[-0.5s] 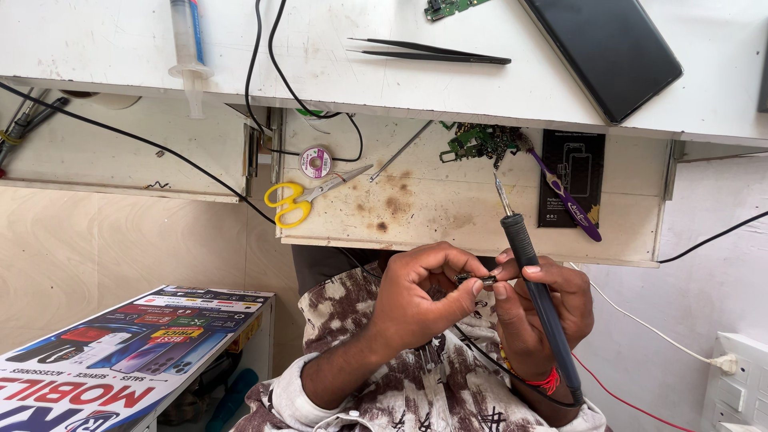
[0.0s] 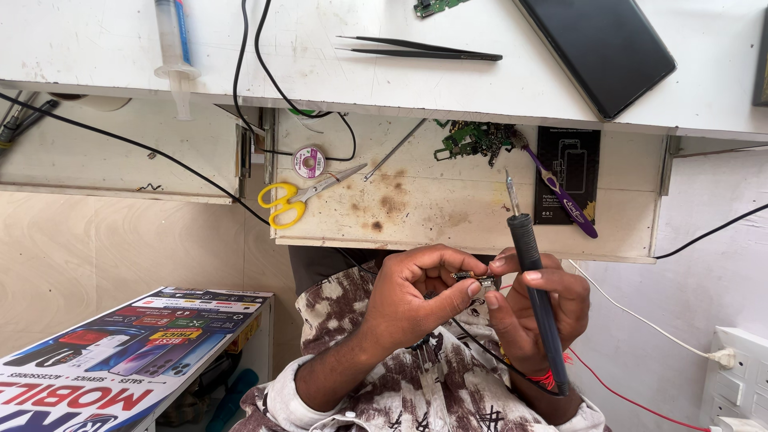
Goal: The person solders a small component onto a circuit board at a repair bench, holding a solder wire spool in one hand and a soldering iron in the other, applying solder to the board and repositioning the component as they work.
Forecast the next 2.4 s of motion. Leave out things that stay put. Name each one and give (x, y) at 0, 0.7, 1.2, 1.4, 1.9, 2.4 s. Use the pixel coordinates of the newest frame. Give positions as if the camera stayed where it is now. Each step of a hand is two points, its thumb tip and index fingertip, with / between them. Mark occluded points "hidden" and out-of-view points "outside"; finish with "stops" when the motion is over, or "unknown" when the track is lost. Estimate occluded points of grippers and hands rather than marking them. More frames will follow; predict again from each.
black soldering iron: (535, 282) (538, 293) (538, 272) (533, 272) (517, 243) (540, 229)
small dark electronic component: (474, 277) (476, 298) (396, 262) (377, 264) (330, 256) (300, 311)
left hand: (474, 288)/(479, 270) (474, 310)/(464, 283) (400, 272)/(387, 254) (379, 273)/(365, 257) (331, 261)/(313, 259) (308, 311)/(286, 314)
right hand: (489, 293)/(534, 273) (504, 299)/(538, 293) (509, 267)/(534, 261) (505, 270)/(530, 268) (498, 234)/(509, 234) (520, 226)/(535, 221)

